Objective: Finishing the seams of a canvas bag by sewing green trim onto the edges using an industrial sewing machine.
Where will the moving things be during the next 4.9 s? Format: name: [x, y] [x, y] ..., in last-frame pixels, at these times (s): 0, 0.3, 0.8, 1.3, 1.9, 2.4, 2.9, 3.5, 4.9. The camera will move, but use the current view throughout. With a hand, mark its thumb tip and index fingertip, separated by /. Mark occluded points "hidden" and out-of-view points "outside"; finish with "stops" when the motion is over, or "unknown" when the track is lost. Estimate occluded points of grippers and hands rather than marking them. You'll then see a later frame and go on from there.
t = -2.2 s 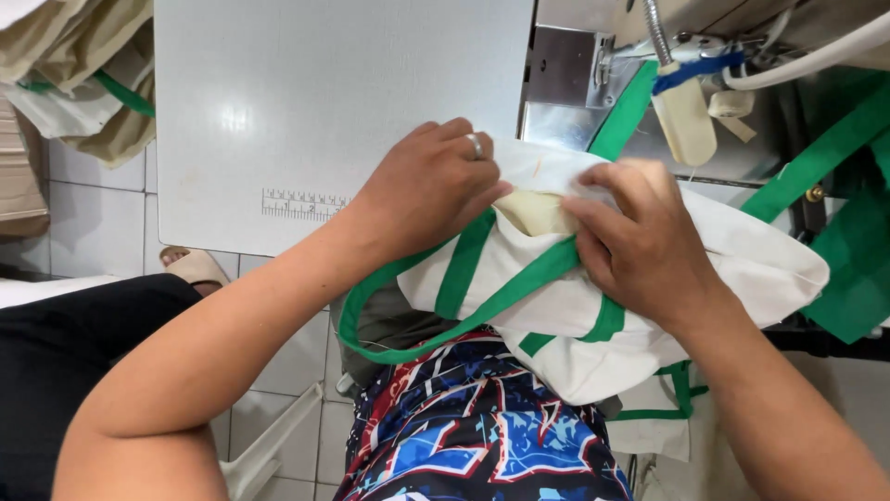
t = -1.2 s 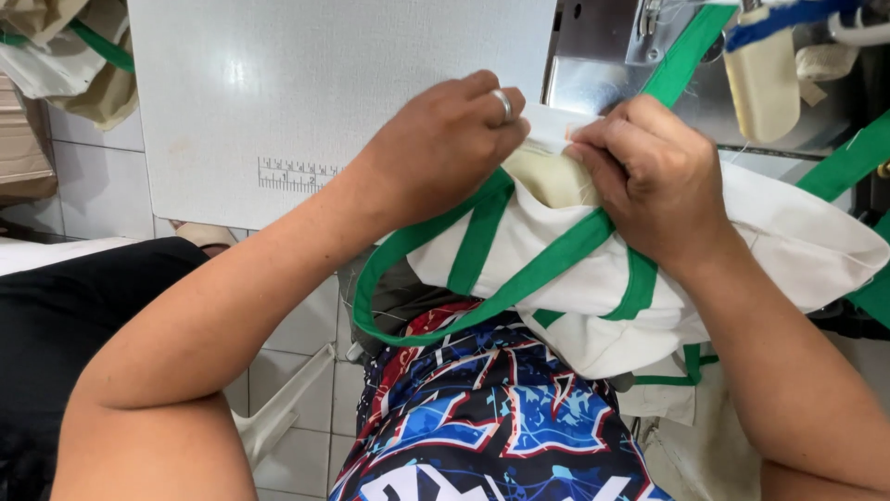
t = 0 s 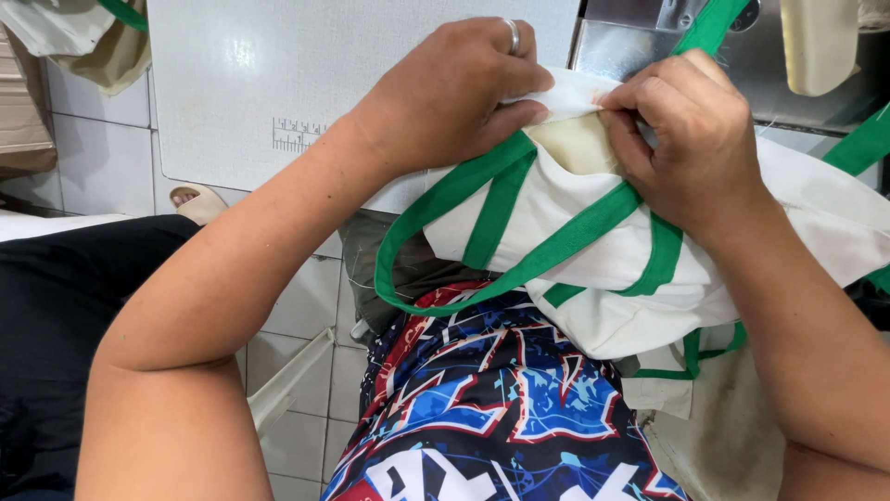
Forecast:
white canvas bag with green handles: [619, 244] [620, 243] [620, 244] [619, 238] [592, 223] [568, 212] [401, 130] [427, 154] [427, 157]
left hand: [541, 111]/[534, 97] [528, 96]/[517, 105] [534, 95]/[522, 108] [522, 109]/[512, 119] [580, 147]/[557, 60] unknown
right hand: [611, 94]/[615, 104] [613, 93]/[616, 103] [627, 100]/[602, 111] [618, 118]/[601, 121] [633, 117]/[624, 125] [649, 97]/[652, 110] [540, 95]/[581, 54] [581, 205]/[612, 140] [579, 209]/[600, 144]

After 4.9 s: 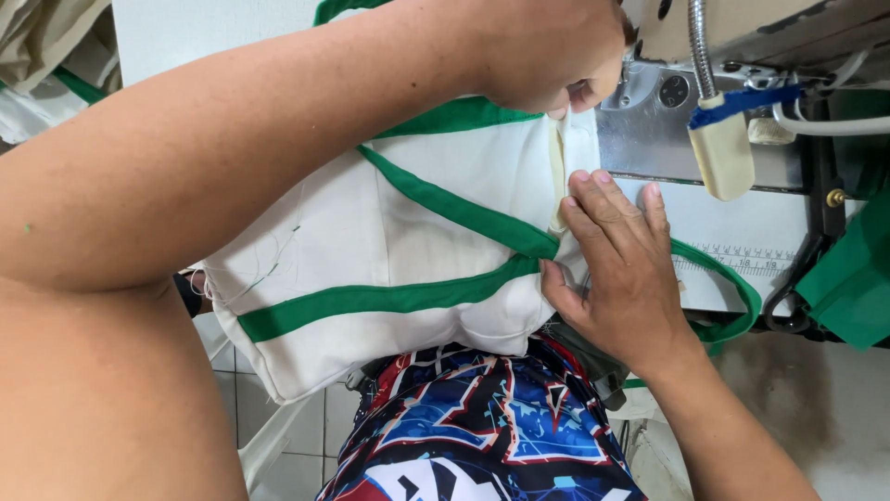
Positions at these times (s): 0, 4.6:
white canvas bag with green handles: [403, 223] [414, 170]
left hand: [565, 93]/[546, 106] [576, 182]/[600, 138]

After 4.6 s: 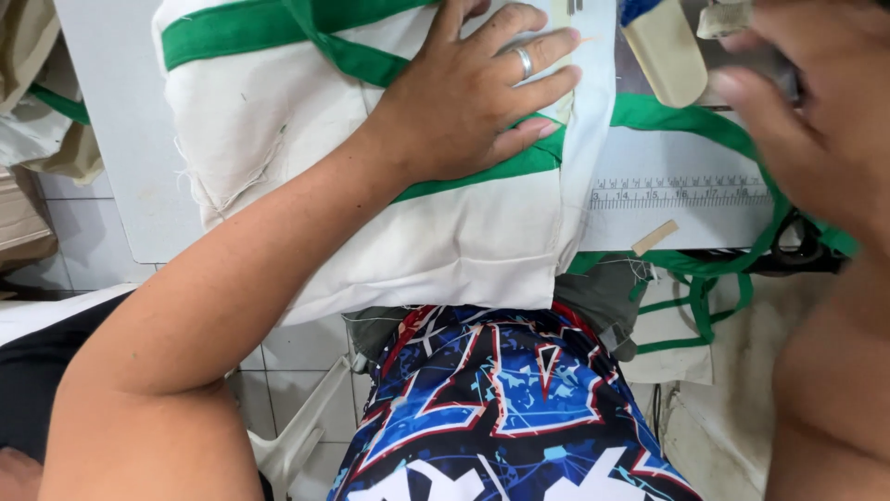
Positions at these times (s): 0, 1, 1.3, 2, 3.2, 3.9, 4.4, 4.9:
green fabric zipper strip: hidden outside [763, 268] [689, 227] [672, 227] [556, 191] [557, 179] [611, 177]
left hand: [548, 126]/[564, 73] [794, 363]/outside [577, 234]/[593, 240] [515, 153]/[521, 136] [466, 232]/[503, 133] [368, 215]/[395, 120] [400, 145]/[404, 66] [714, 196]/[617, 210]

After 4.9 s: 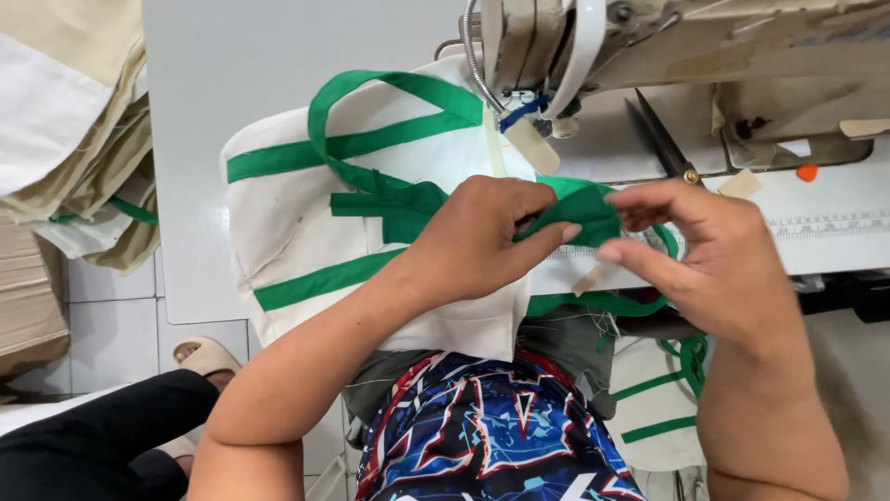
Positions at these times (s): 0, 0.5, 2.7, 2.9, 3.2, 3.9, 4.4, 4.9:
green fabric zipper strip: [494, 212] [536, 232] hidden outside [845, 275] stops
green fabric zipper strip: hidden hidden [740, 153] [748, 164] [758, 176] [516, 287] [476, 271] [492, 257]
left hand: [573, 227]/[517, 241] [588, 233]/[578, 231] [695, 158]/[721, 124] [688, 145]/[750, 115] [718, 169]/[746, 167] [469, 273]/[447, 288] [474, 165]/[457, 177] [472, 177]/[469, 185]
right hand: [607, 251]/[618, 197] [582, 234]/[591, 229] unknown

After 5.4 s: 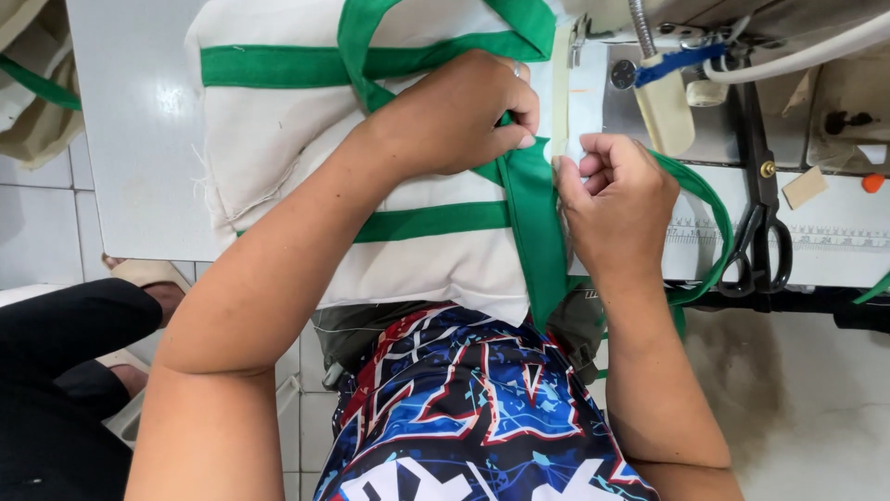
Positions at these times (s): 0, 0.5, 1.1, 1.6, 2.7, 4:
white canvas bag with green handles: [382, 153] [379, 165] [382, 167] [395, 166] stops
green fabric zipper strip: [534, 230] [535, 219] [537, 218] [555, 214] [552, 205] [550, 203]
left hand: [524, 138]/[512, 144] [526, 123]/[516, 137] [520, 116]/[518, 133] [535, 104]/[541, 95] [556, 147]/[545, 117] [556, 145]/[553, 109]
right hand: [565, 158]/[580, 150] [585, 155]/[586, 160] [571, 162]/[576, 162] [595, 160]/[590, 141] [599, 164]/[592, 140] [582, 170]/[576, 147]

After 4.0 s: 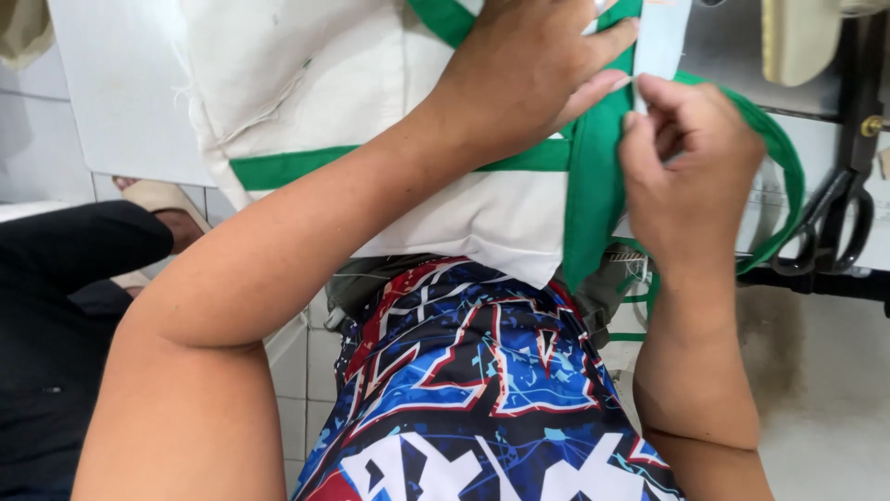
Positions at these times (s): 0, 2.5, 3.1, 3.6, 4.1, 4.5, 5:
white canvas bag with green handles: [410, 97] [418, 55] stops
small beige square label: outside outside outside outside [671, 25] [662, 35] [659, 31]
left hand: [613, 80]/[618, 32] [592, 73]/[623, 29] [602, 73]/[643, 28] [607, 76]/[641, 32] [601, 66]/[633, 28] [603, 71]/[635, 30] [604, 64]/[633, 27]
right hand: [642, 114]/[638, 84] outside [777, 60]/[770, 42] outside [681, 14]/outside [681, 22]/[667, 15] [679, 16]/[670, 8]

